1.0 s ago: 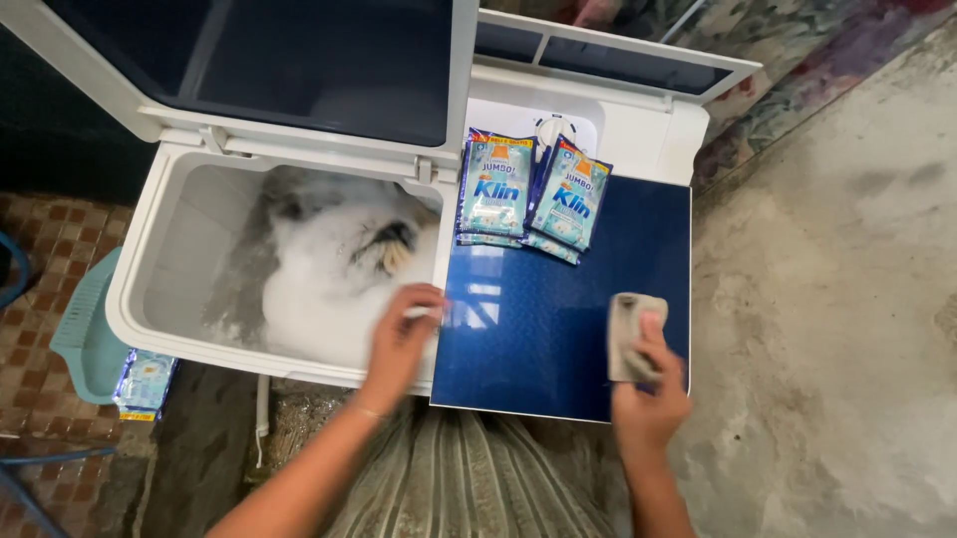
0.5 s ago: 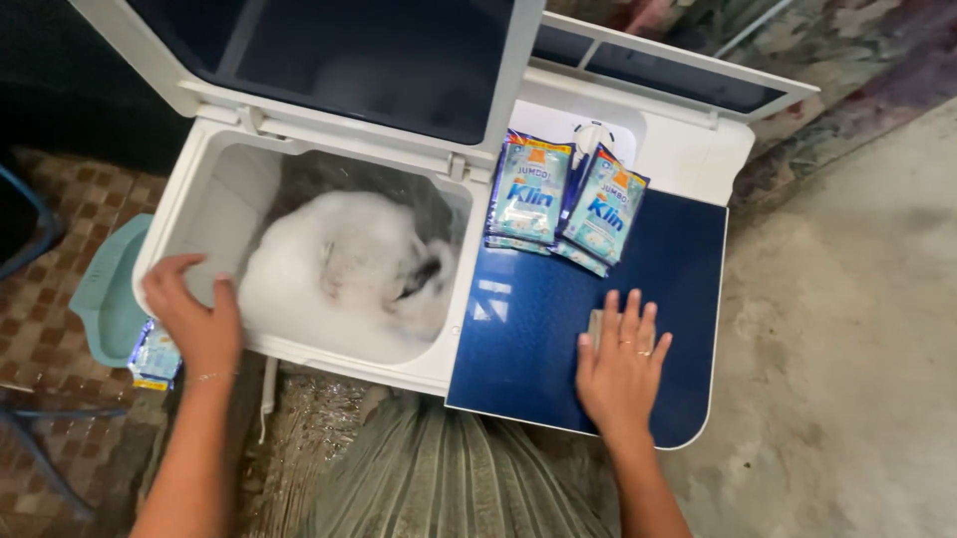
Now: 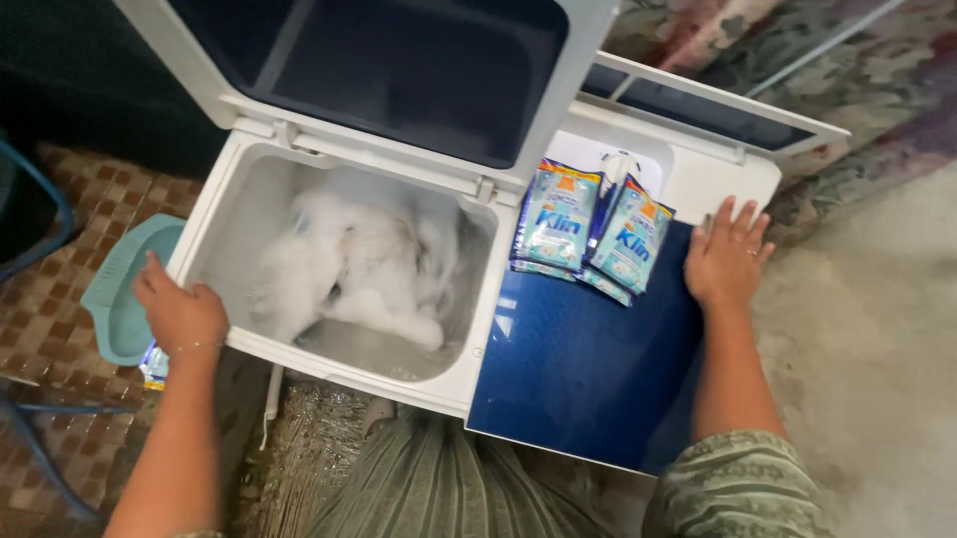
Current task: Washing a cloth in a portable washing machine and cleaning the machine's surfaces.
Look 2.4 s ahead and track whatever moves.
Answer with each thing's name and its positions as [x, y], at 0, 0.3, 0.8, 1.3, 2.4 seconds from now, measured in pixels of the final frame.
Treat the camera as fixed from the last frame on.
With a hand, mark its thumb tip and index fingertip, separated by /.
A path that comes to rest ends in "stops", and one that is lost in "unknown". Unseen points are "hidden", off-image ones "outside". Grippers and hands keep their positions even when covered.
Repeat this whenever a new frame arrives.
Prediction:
small beige wiping cloth: [709, 230] [708, 236] [590, 384] [510, 342] [480, 386]
left hand: [198, 285]/[144, 253] [202, 279]/[164, 251] [215, 286]/[164, 264] [236, 238]/[199, 223] [230, 233]/[213, 226]
right hand: [697, 228]/[734, 197] [694, 237]/[737, 207] [582, 389]/[632, 354] [497, 361]/[522, 321] [464, 409]/[500, 367]

